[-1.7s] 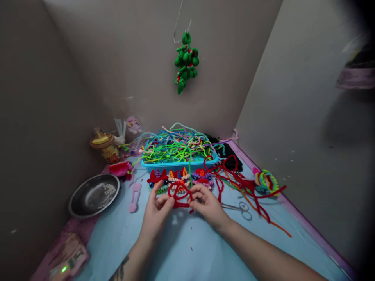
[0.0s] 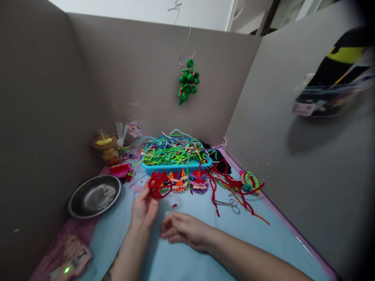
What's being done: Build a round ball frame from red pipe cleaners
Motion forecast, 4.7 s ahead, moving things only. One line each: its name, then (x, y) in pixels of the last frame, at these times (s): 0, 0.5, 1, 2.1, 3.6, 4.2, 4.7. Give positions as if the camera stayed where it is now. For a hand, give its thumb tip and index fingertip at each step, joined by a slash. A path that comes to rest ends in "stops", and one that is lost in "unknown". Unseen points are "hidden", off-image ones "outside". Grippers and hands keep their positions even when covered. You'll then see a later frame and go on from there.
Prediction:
red pipe cleaner wheel-shaped frame: (159, 186) (186, 214) (187, 220) (188, 215) (190, 210) stops
red pipe cleaner strand: (213, 197) (214, 196) (214, 197) (193, 196) hidden hidden hidden
left hand: (151, 187)/(150, 178) (182, 200)/(182, 198) (184, 208)/(185, 204) (184, 200)/(183, 197) (188, 209)/(189, 212) (189, 209)/(191, 211) (189, 209)/(191, 209)
right hand: (174, 212)/(170, 216) (218, 177)/(214, 176) (214, 184)/(210, 181) (201, 197)/(190, 192) (195, 208)/(194, 212) stops

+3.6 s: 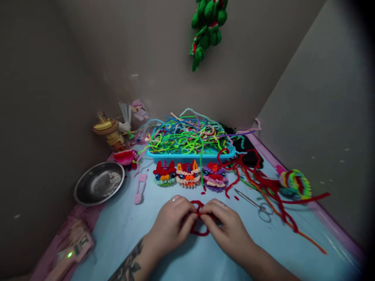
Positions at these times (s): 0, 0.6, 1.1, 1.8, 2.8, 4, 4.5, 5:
red pipe cleaner wheel-shaped frame: (198, 217) (199, 216) (198, 217) (198, 216) (199, 215) (195, 202) (193, 200) (197, 204)
left hand: (195, 215)/(196, 218) (196, 216)/(198, 218) (195, 216)/(199, 216) (195, 214)/(195, 222) (195, 214)/(198, 207) (193, 207)/(195, 198) (192, 206)/(193, 197) (195, 210)/(197, 200)

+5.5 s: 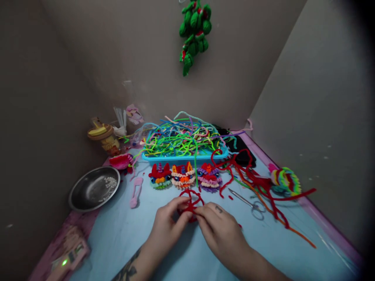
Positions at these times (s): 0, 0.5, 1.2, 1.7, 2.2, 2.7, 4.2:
left hand: (188, 212)/(190, 201) (189, 212)/(189, 199) (190, 214)/(191, 200) (189, 214)/(188, 194) (189, 217)/(189, 196) (189, 216)/(188, 197) (187, 212)/(191, 211)

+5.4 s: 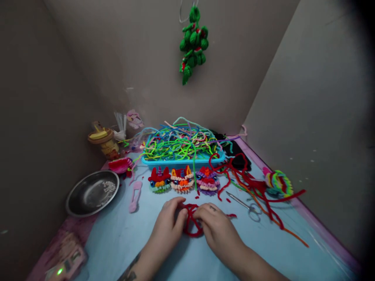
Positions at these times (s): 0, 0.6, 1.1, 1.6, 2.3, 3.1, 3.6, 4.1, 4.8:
red pipe cleaner wheel-shaped frame: (193, 220) (193, 218) (195, 218) (190, 208) (195, 209) (194, 210) (192, 210) (194, 211) (196, 214)
red pipe cleaner strand: (216, 217) (212, 211) (214, 208) (214, 199) (205, 198) (201, 197) (197, 195) (191, 198) (196, 199)
left hand: (184, 209)/(186, 200) (191, 215)/(190, 204) (193, 218)/(195, 211) (187, 208)/(184, 196) (192, 217)/(192, 201) (196, 219)/(189, 198) (197, 219)/(185, 196) (195, 217)/(184, 194) (200, 221)/(187, 196)
right hand: (203, 219)/(193, 223) (202, 217)/(194, 221) (201, 216)/(195, 219) (202, 213)/(198, 213) (198, 211)/(196, 214) (199, 214)/(200, 218) (201, 214)/(199, 220) (201, 217)/(193, 218) (202, 213)/(203, 222)

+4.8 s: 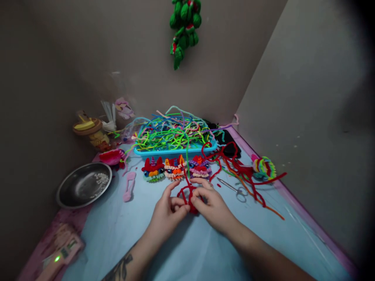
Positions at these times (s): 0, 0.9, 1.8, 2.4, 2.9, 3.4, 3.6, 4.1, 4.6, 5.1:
red pipe cleaner wheel-shaped frame: (188, 199) (188, 199) (186, 196) (187, 196) (185, 195) (190, 186) (188, 187) (182, 191) (189, 198) (184, 192)
red pipe cleaner strand: (189, 186) (184, 184) (185, 187) (187, 186) (179, 187) (192, 171) (193, 168) (194, 180) (199, 186) (205, 186)
left hand: (192, 205)/(179, 183) (189, 203)/(179, 184) (187, 203)/(178, 185) (187, 204)/(177, 182) (184, 204)/(178, 188) (179, 198)/(171, 183) (180, 198)/(173, 184) (178, 195)/(171, 182) (176, 196)/(171, 180) (180, 196)/(179, 185)
right hand: (194, 198)/(194, 206) (191, 200)/(190, 203) (192, 201)/(191, 200) (192, 197)/(192, 203) (191, 201)/(190, 206) (196, 191)/(196, 198) (195, 188)/(197, 197) (190, 196)/(192, 194) (190, 196)/(188, 196) (187, 199)/(187, 198)

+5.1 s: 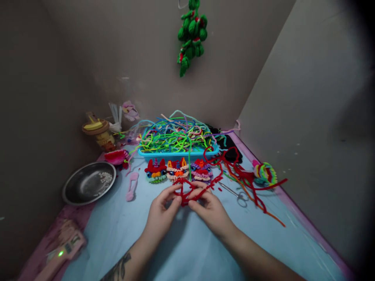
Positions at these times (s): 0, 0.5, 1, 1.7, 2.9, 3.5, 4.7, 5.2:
red pipe cleaner wheel-shaped frame: (186, 193) (185, 201) (180, 197) (183, 196) (176, 187) (181, 191) (195, 209) (195, 210)
red pipe cleaner strand: (206, 188) (205, 187) (198, 185) (198, 200) (193, 196) (191, 196) (194, 203) (192, 199)
left hand: (182, 197)/(181, 186) (186, 203)/(189, 199) (181, 198)/(184, 194) (182, 199)/(184, 193) (176, 199)/(182, 197) (180, 200)/(184, 199) (191, 217)/(196, 216) (191, 211)/(193, 207)
right hand: (189, 200)/(189, 199) (192, 196)/(192, 198) (207, 187)/(202, 177) (202, 198)/(199, 200) (195, 195)/(198, 193) (193, 197)/(195, 195) (195, 201)/(195, 205) (201, 187)/(201, 184)

